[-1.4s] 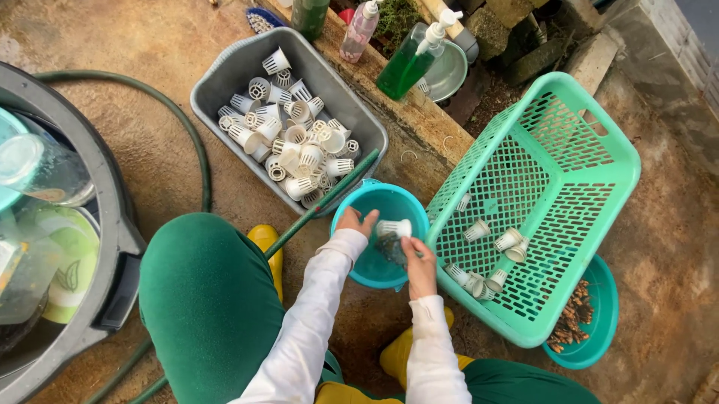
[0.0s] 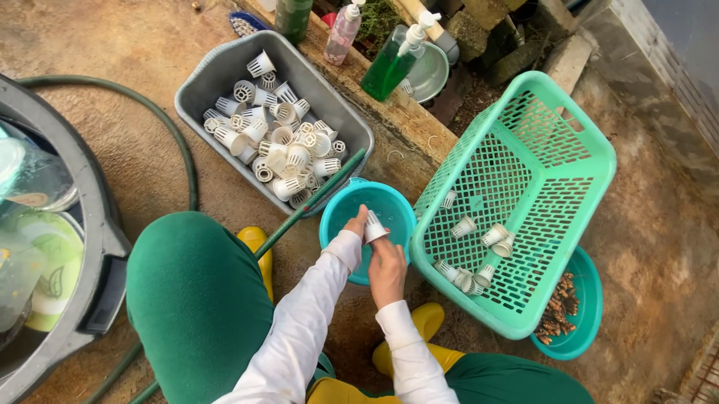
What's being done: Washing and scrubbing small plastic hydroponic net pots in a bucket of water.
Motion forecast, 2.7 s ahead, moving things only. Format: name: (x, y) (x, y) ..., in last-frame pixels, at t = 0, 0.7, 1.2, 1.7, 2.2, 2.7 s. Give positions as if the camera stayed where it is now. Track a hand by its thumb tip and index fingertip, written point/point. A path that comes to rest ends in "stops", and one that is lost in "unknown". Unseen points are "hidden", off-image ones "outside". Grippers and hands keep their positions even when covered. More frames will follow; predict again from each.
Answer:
left hand: (360, 206)/(374, 219) (373, 216)/(374, 229) (369, 212)/(371, 227) (376, 223)/(373, 230) (371, 213)/(372, 222) (361, 210)/(357, 220)
right hand: (376, 250)/(372, 237) (374, 256)/(365, 240) (391, 238)/(386, 225) (393, 233)/(389, 220) (366, 255)/(368, 236) (363, 245)/(360, 226)

